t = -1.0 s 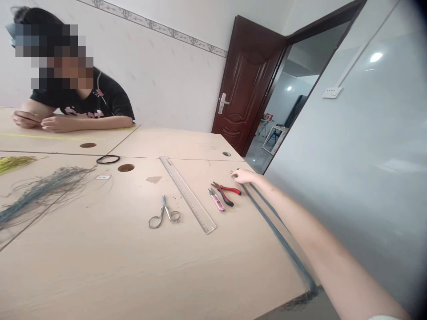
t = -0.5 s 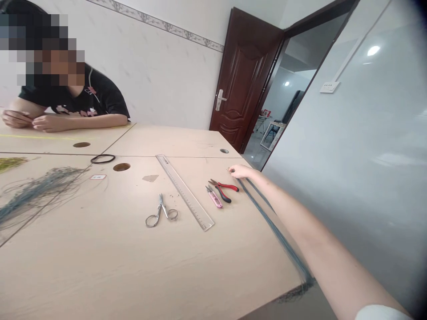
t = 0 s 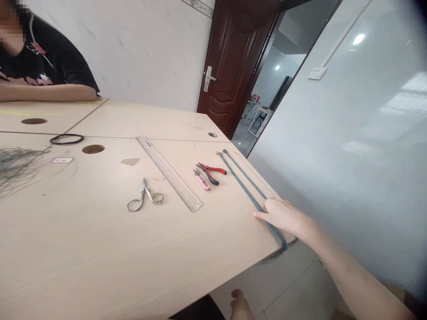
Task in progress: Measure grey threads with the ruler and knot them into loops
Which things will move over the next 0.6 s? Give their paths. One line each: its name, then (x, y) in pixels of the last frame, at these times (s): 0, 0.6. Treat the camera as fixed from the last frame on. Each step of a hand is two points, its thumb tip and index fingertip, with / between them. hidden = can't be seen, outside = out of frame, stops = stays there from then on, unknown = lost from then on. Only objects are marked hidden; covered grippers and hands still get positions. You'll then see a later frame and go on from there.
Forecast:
left hand: (254, 319)/(256, 310) outside
right hand: (257, 212)/(270, 218) (280, 231)/(283, 241)

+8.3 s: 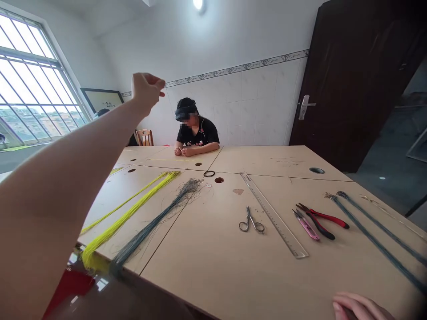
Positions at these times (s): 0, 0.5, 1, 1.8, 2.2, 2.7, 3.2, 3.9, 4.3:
single grey thread: (164, 89) hidden hidden (294, 217) (297, 222) (299, 223) (284, 224) (298, 217) (295, 218)

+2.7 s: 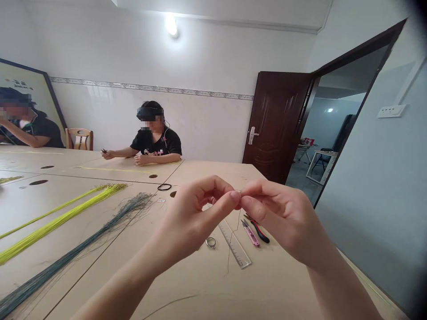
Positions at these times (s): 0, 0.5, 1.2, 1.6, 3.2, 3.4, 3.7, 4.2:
clear plastic ruler: (232, 238) (232, 238) (232, 238) (232, 238) (230, 274) (231, 285) (243, 274) (281, 235)
single grey thread: (235, 227) (223, 230) (235, 221) (234, 223) (176, 195) (166, 195) (163, 195) (181, 208)
left hand: (240, 193)/(236, 208) (239, 193)/(233, 208) (242, 187)/(240, 203) (242, 197)/(246, 206) (182, 159)/(186, 169) (171, 155)/(178, 166) (167, 154)/(170, 167) (191, 165)/(193, 181)
right hand: (243, 199)/(236, 210) (242, 206)/(237, 207) (250, 199)/(250, 214) (248, 195)/(250, 207) outside outside unknown

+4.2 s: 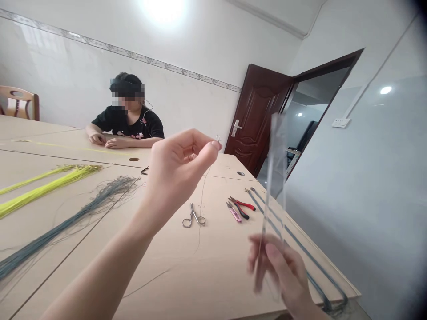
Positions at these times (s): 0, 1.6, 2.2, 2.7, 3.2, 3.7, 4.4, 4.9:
clear plastic ruler: (274, 204) hidden hidden (334, 187) (334, 188) (332, 190) (243, 154) (217, 198)
single grey thread: (204, 182) (244, 215) (249, 217) (246, 221) (247, 223) (247, 224) (238, 193) (239, 187)
left hand: (213, 145)/(217, 159) (256, 177)/(253, 189) (255, 182)/(260, 192) (254, 184)/(262, 192) (258, 184)/(266, 194) (257, 185)/(265, 196) (231, 154)/(244, 162) (235, 155)/(239, 162)

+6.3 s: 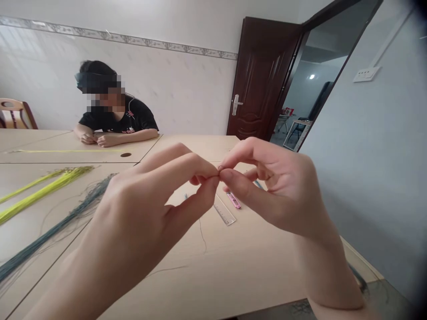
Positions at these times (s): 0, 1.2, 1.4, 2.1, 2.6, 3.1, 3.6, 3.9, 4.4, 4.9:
single grey thread: (202, 229) (185, 248) (186, 250) (183, 261) (228, 193) (229, 193) (229, 196) stops
left hand: (206, 179)/(210, 185) (208, 178)/(217, 193) (209, 183)/(219, 195) (217, 184)/(216, 211) (216, 188)/(212, 216) (218, 190)/(212, 218) (219, 191)/(215, 218) (218, 193)/(215, 214) (219, 193)/(219, 216) (216, 197)/(215, 222)
right hand: (222, 177)/(220, 181) (240, 172)/(228, 189) (231, 177)/(230, 200) (233, 194)/(233, 201) (237, 200)/(230, 195) (233, 204)/(231, 197) (232, 206)/(228, 201) (225, 200)/(232, 198) (226, 200)/(235, 198) (229, 203)/(231, 196)

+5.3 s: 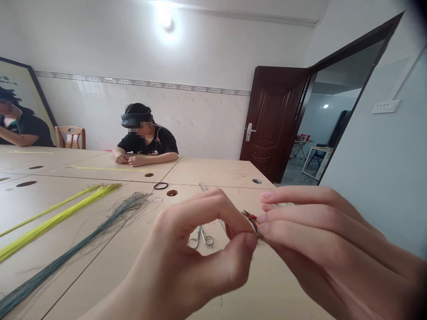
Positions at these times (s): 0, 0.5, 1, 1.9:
single grey thread: (258, 236) (260, 239) (261, 242) (223, 277)
left hand: (241, 234)/(246, 253) (240, 235)/(250, 258) (243, 241)/(248, 264) (255, 229)/(247, 252)
right hand: (260, 246)/(262, 237) (259, 247)/(263, 239) (266, 261)/(271, 244) (278, 291)/(266, 254)

